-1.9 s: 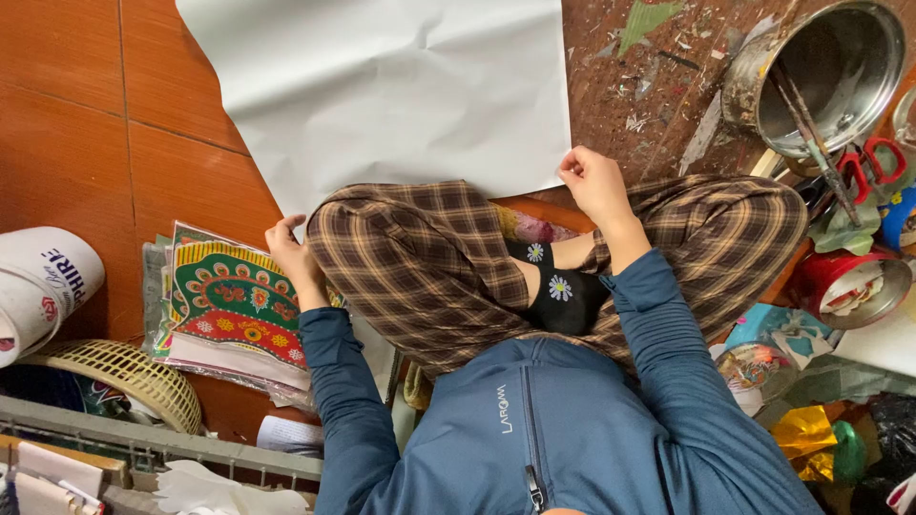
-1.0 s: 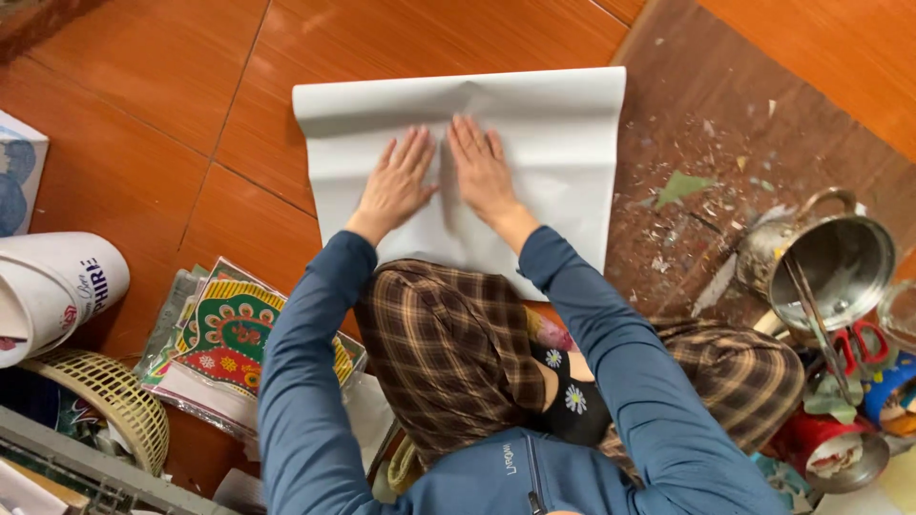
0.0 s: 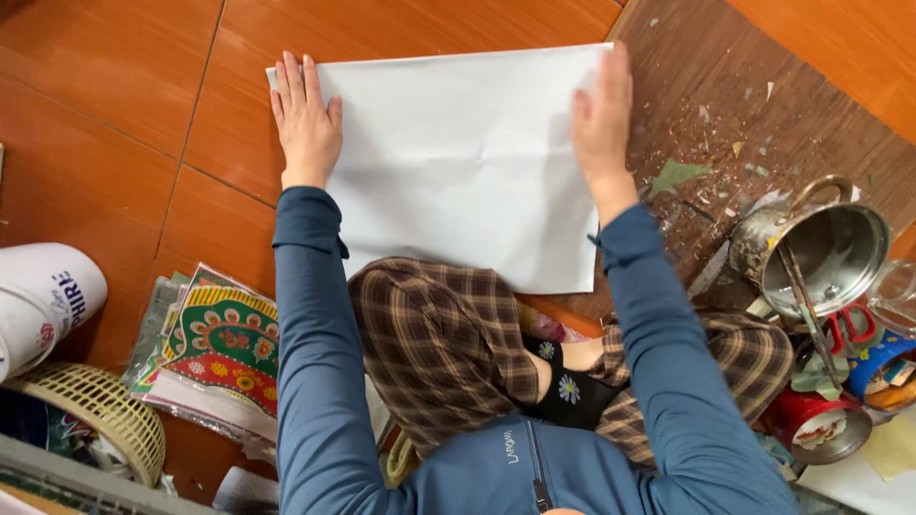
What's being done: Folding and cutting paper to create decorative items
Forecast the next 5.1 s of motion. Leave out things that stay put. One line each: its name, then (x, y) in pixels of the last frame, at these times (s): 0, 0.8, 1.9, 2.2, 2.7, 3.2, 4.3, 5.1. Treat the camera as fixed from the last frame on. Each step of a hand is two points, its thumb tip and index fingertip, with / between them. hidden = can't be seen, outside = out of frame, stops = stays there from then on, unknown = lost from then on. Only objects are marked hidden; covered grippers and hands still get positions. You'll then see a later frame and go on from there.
large white paper sheet: (451, 164) (476, 163) (486, 161) (484, 164) (488, 163) (486, 168) (497, 172) (489, 174)
left hand: (335, 96)/(306, 56) (326, 169)/(317, 171) (357, 215)/(342, 218) (357, 216)/(344, 224) (358, 208)/(346, 218) (358, 211)/(337, 196) (424, 227)/(389, 182) (408, 236)/(393, 183)
right hand: (579, 89)/(603, 44) (623, 157)/(631, 155) (620, 195)/(626, 205) (617, 190)/(630, 199) (624, 185)/(635, 191) (628, 188)/(637, 191) (622, 192)/(622, 162) (604, 257)/(622, 217)

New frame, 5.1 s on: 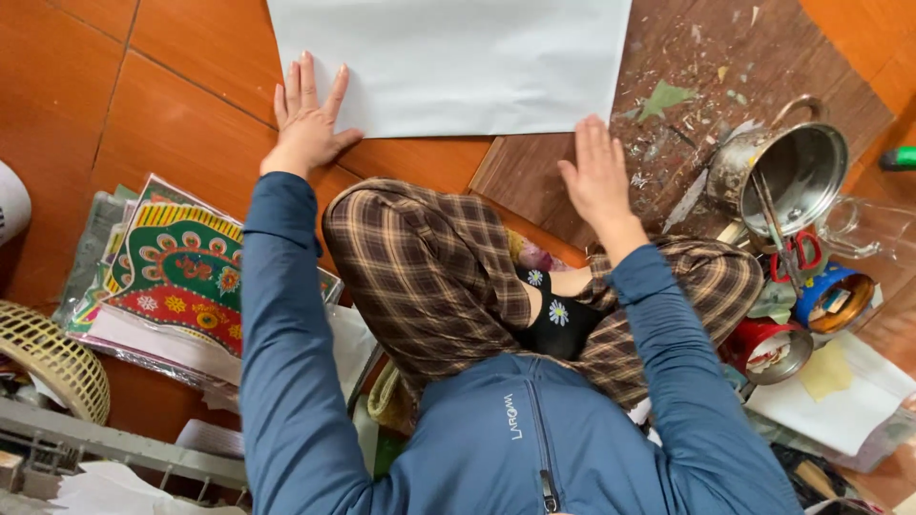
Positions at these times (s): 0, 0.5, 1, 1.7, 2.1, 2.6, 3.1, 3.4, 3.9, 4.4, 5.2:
large white paper sheet: (451, 60) (461, 57) (416, 60) (371, 80) (356, 64) (345, 63) (347, 72) stops
left hand: (358, 132)/(343, 67) (327, 145)/(352, 62) (372, 123)/(381, 84) (218, 171)/(218, 167) (214, 143)/(180, 128) (208, 143)/(193, 131) (214, 155)/(202, 143) (242, 125)/(221, 96) (340, 100)/(303, 60) (339, 101)/(302, 63) (329, 97)/(293, 56)
right hand: (563, 159)/(582, 117) (466, 131)/(440, 91) (439, 113)/(417, 85) outside outside outside outside outside outside outside outside

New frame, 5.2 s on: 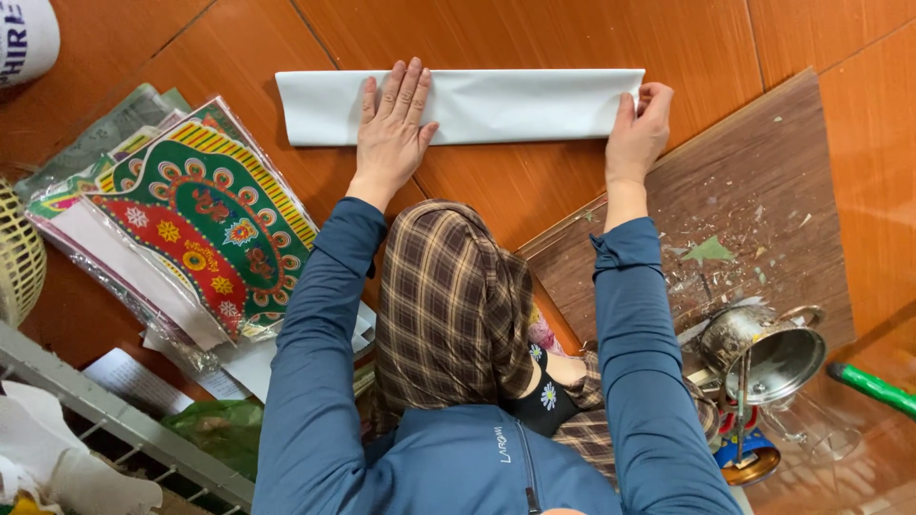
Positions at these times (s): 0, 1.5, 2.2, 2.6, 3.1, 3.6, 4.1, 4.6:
large white paper sheet: (461, 107) (463, 102) (474, 121) (466, 128) (619, 225) (596, 191) (547, 147) (518, 138)
red-handled scissors: (736, 421) (736, 421) (736, 421) (736, 421) (736, 421) (736, 421) (713, 362) (728, 445)
left hand: (441, 120)/(425, 70) (422, 141)/(417, 66) (316, 164)/(326, 86) (305, 157)/(348, 81) (639, 249)/(631, 259) (625, 207)/(614, 196) (587, 187)/(570, 175) (585, 197)/(583, 181)
right hand: (627, 96)/(638, 90) (459, 121)/(486, 64) (561, 133)/(605, 82) (594, 127)/(607, 98) (694, 229)/(677, 224) (732, 384)/(727, 382) (708, 361)/(728, 357) (699, 444)/(719, 437)

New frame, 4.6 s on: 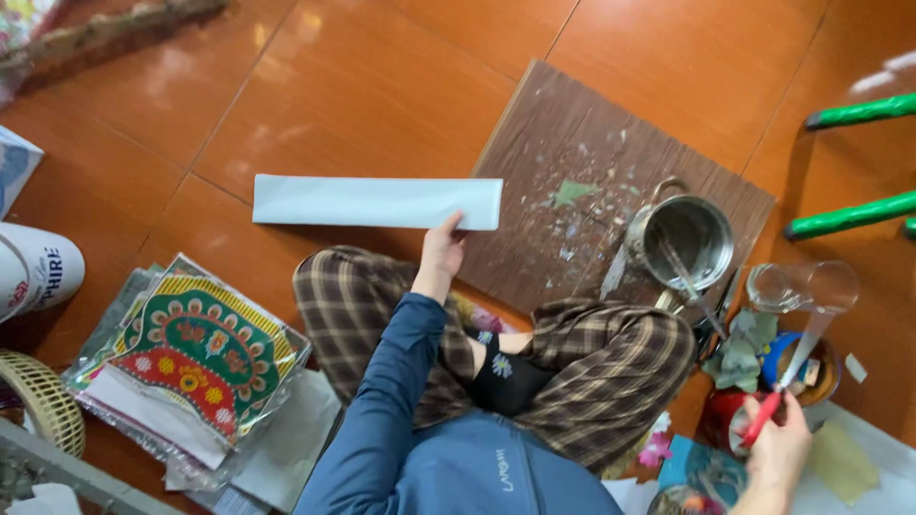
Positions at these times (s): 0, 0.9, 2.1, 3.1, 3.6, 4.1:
large white paper sheet: (378, 202) (368, 186) (382, 200) (371, 182) (398, 172) (438, 187)
red-handled scissors: (783, 383) (469, 263) (484, 256) (634, 265) (552, 241) (560, 237)
left hand: (455, 215)/(457, 208) (451, 201)/(452, 202) (465, 222)/(463, 224) (449, 203)/(439, 202) (463, 205)/(451, 201) (429, 192)/(425, 198)
right hand: (752, 399)/(781, 384) (460, 255)/(459, 257) (473, 250)/(473, 266) (604, 258)/(617, 257) (513, 242)/(534, 233) (534, 237)/(559, 216)

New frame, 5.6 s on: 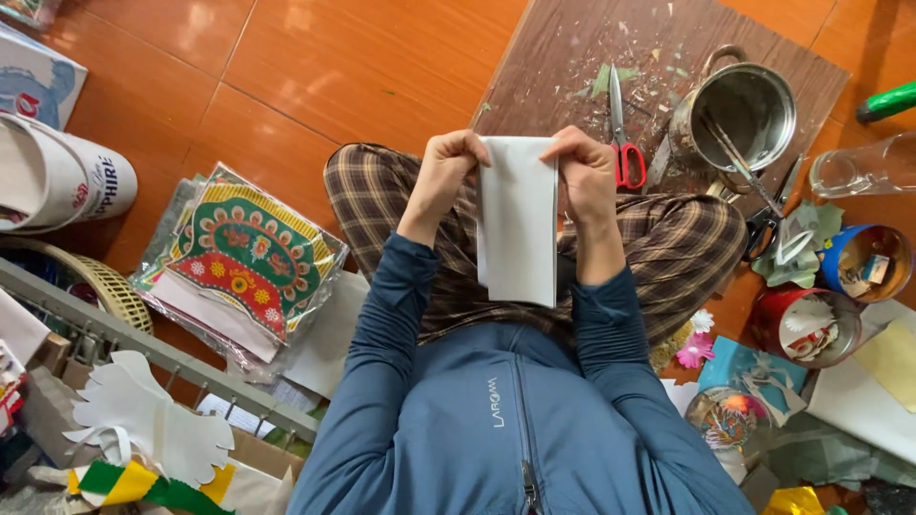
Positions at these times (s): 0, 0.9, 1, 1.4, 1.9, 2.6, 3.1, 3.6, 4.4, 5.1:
large white paper sheet: (518, 219) (558, 161) (561, 167) (568, 171) (556, 179) (539, 132) (532, 242) (568, 144) (503, 170) (502, 188)
left hand: (480, 161)/(491, 158) (497, 201)/(484, 204) (493, 201)/(479, 203) (503, 211)/(497, 207) (507, 203)/(518, 190) (489, 166)/(498, 134) (490, 164)/(504, 152) (496, 181)/(492, 189) (501, 178)/(505, 136) (477, 147)/(483, 139)
right hand: (547, 147)/(541, 158) (640, 128)/(642, 115) (653, 132)/(654, 124) (644, 136)/(655, 139) (594, 145)/(583, 148) (531, 170)/(526, 151) (557, 176)/(537, 154) (649, 120)/(641, 113) (517, 168)/(521, 177) (505, 177)/(517, 182)

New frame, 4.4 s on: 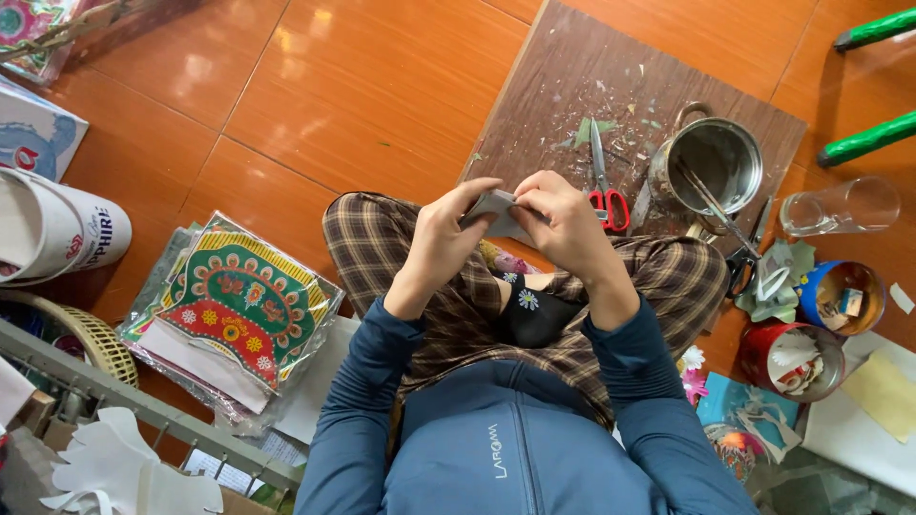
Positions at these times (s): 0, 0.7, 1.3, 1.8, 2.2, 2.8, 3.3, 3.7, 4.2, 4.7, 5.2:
large white paper sheet: (499, 212) (499, 228) (497, 226) (483, 214) (485, 212) (503, 219) (500, 209) (513, 289) (499, 291) (502, 288) (484, 199)
left hand: (497, 219)/(502, 180) (475, 191)/(481, 183) (403, 206)/(405, 201) (385, 200)/(386, 195) (385, 193)/(385, 189) (474, 200)/(423, 135) (484, 237)/(482, 229) (481, 261)/(494, 255) (461, 263)/(481, 254) (460, 255)/(474, 256) (447, 208)/(446, 179)
right hand: (512, 209)/(517, 217) (502, 218)/(513, 222) (585, 191)/(583, 204) (574, 194)/(566, 212) (594, 196)/(576, 229) (533, 227)/(535, 224) (523, 237)/(525, 234) (538, 250)/(532, 245) (540, 265)/(525, 256) (537, 257)/(532, 269) (514, 244)/(491, 238)

